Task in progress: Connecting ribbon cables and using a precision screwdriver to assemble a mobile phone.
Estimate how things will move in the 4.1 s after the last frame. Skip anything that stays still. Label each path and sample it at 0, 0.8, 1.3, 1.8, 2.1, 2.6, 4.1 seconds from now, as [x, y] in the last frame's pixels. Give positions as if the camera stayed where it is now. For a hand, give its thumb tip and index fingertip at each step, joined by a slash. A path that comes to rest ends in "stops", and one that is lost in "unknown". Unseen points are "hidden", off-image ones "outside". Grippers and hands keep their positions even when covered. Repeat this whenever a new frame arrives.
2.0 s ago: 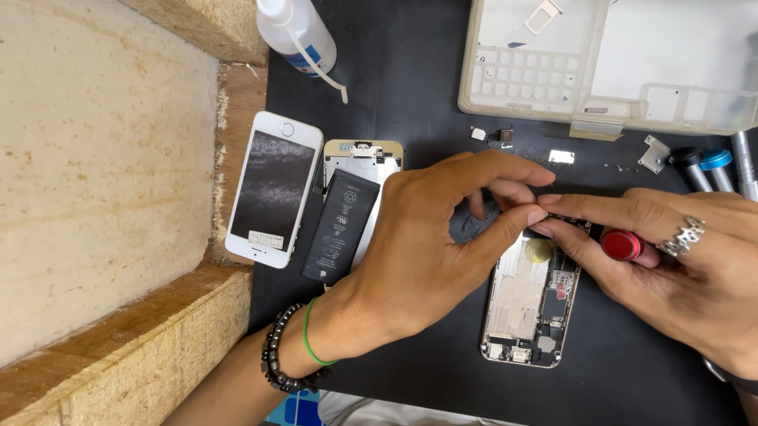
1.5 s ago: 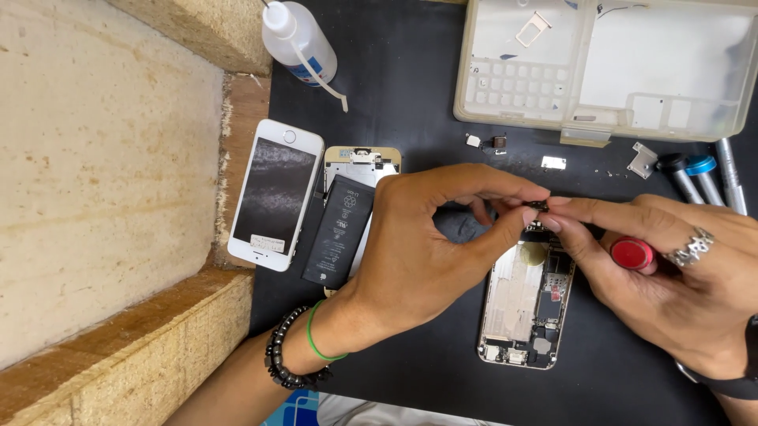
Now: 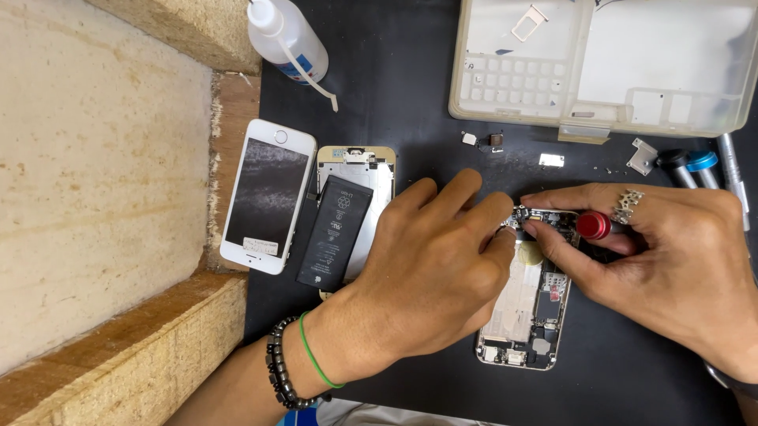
silver precision screwdriver with red cap: [599, 230] [598, 230] [592, 242] [598, 240] [596, 237] [595, 235] [585, 246]
left hand: [468, 241]/[466, 265] [473, 227]/[459, 272] [472, 226]/[458, 274] [474, 228]/[454, 278] [467, 228]/[456, 274] [475, 223]/[457, 277] [453, 226]/[456, 257]
right hand: [531, 220]/[536, 199] [520, 228]/[533, 196] [525, 226]/[532, 211] [524, 228]/[536, 209] [524, 226]/[536, 203] [526, 229]/[528, 200] [535, 231]/[530, 219]

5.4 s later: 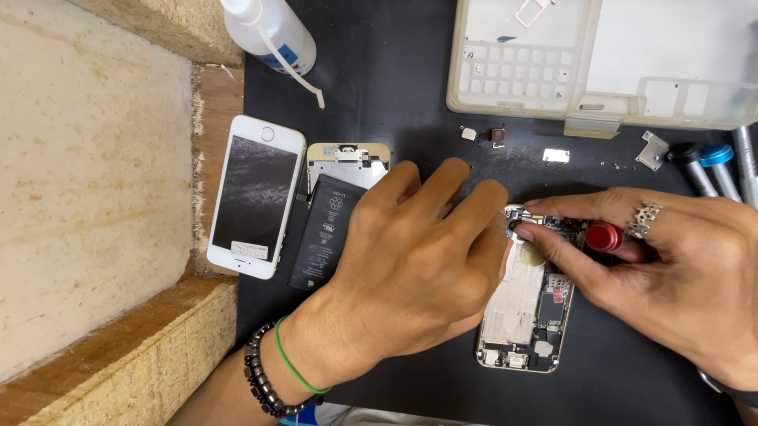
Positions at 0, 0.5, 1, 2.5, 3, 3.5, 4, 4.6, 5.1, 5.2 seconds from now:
silver precision screwdriver with red cap: [609, 239] [723, 186] [697, 179] [663, 179] [655, 160] [655, 166] [645, 184] [684, 171] [649, 197] [647, 198]
left hand: [468, 213]/[453, 263] [467, 213]/[456, 273] [470, 216]/[463, 269] [504, 217]/[469, 245] [497, 214]/[487, 213] [493, 214]/[491, 215] [500, 229]/[477, 222] [515, 237]/[491, 284] [472, 220]/[460, 245] [474, 215]/[464, 236]
right hand: [526, 225]/[538, 204] [716, 218]/[699, 205] outside/[706, 160] [709, 171]/[662, 155] [704, 140]/[663, 132] [697, 153]/[660, 147] [689, 167]/[650, 159] outside/[704, 130] [690, 183]/[614, 189] [690, 183]/[623, 186]

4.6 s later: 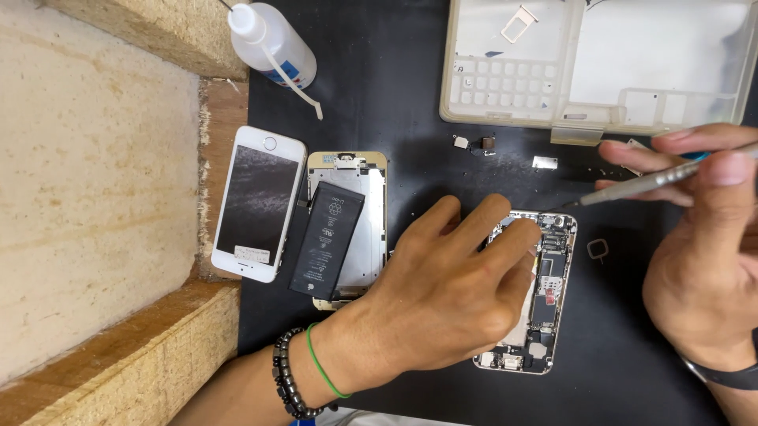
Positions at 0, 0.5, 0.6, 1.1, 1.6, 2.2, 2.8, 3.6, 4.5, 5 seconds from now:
silver precision screwdriver with red cap: [663, 179] [629, 204] [627, 204] [621, 203] [622, 191] [610, 151] [627, 186] [601, 219] stops
left hand: [504, 242]/[482, 287] [464, 226]/[451, 250] [465, 221]/[455, 242] [460, 222]/[452, 246] [464, 218]/[450, 250] [476, 214]/[449, 248] [479, 211]/[451, 250] [483, 210]/[457, 239] [483, 213]/[453, 244] [481, 211]/[450, 245]
right hand: [745, 155]/[682, 140] [664, 191]/[598, 196] [665, 191]/[606, 194] [654, 191]/[618, 187] [650, 175]/[609, 179] [642, 124]/[620, 121] [663, 174]/[629, 167] [555, 231]/[672, 219] [572, 219]/[652, 202] [573, 216]/[686, 226]

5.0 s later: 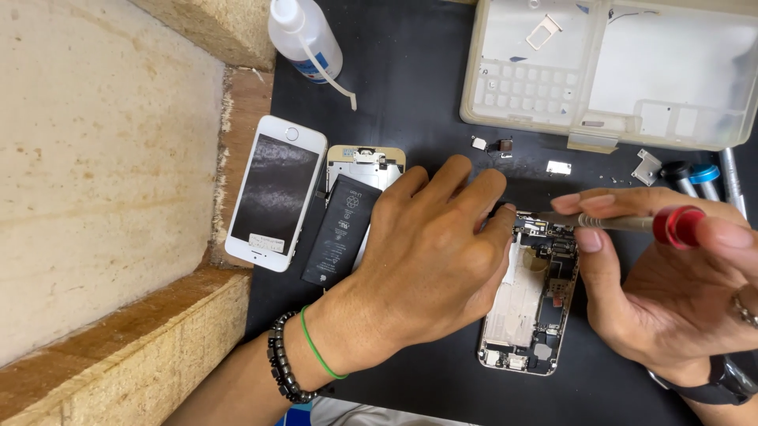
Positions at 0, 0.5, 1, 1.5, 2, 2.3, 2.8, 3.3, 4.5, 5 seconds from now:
silver precision screwdriver with red cap: [616, 222] [625, 207] [628, 202] [617, 220] [625, 214] [630, 205] [638, 203] [632, 206] [626, 221] [631, 212]
right hand: [589, 219]/[710, 227] [595, 210]/[707, 190] [598, 207]/[713, 184] [565, 217]/[699, 224] [591, 218]/[699, 206] [587, 206]/[599, 211] [593, 198]/[608, 203] [588, 206]/[599, 214] [563, 216]/[732, 238] [574, 210]/[729, 208]

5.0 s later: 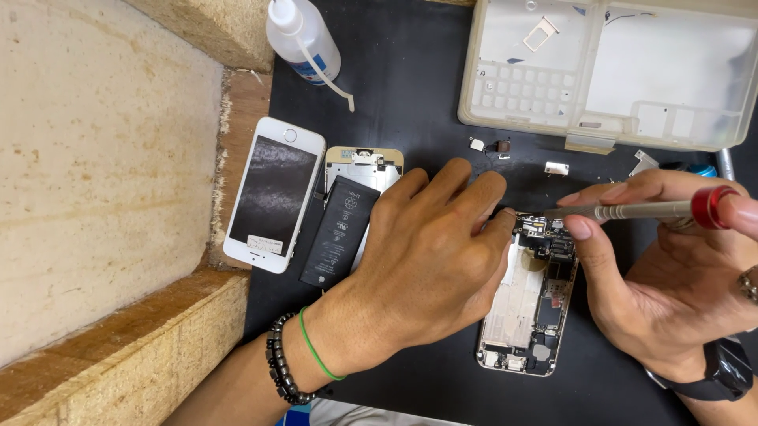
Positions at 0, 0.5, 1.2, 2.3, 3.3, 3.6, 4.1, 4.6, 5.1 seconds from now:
silver precision screwdriver with red cap: [628, 212] [635, 211] [638, 210] [627, 214] [673, 221] [677, 223] stops
left hand: [490, 215]/[463, 253] [496, 214]/[466, 251] [491, 213]/[459, 252] [492, 217]/[460, 251] [522, 239]/[530, 231] [522, 230]/[527, 236] [518, 228]/[526, 236] [524, 227]/[527, 237] [528, 232]/[536, 233]
right hand: [571, 210]/[723, 208] [582, 210]/[741, 189] [580, 203]/[639, 205] [571, 213]/[730, 201] [623, 212]/[676, 214] [621, 213]/[689, 214] [622, 220]/[685, 214] [623, 218]/[683, 212] [617, 216]/[683, 217]

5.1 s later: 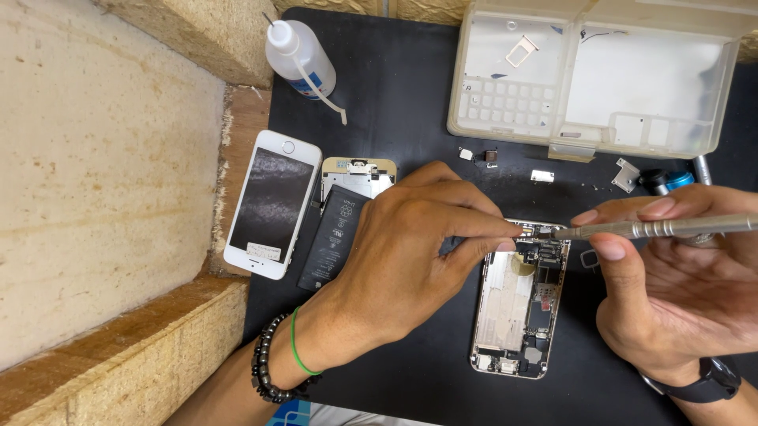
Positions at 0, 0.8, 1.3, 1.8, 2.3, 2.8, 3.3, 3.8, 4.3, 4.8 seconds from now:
silver precision screwdriver with red cap: [659, 228] [608, 221] [596, 230] [624, 229] [650, 218] [655, 222] [660, 212] [648, 192] [657, 192] [657, 194]
left hand: [513, 236]/[521, 237] [494, 240]/[479, 241] [490, 248]/[467, 246] [497, 235]/[468, 249] [509, 218]/[502, 227] [497, 210]/[497, 239] [507, 244]/[476, 238] [510, 247]/[478, 239] [535, 253]/[492, 277] [561, 278]/[506, 241]
right hand: [599, 221]/[661, 221] [554, 218]/[685, 206] [544, 222]/[660, 238] [567, 219]/[666, 213] [598, 211]/[646, 215] [589, 212]/[650, 218] [603, 203]/[659, 210] [593, 190]/[647, 189] [600, 189]/[664, 185] [597, 190]/[650, 195]

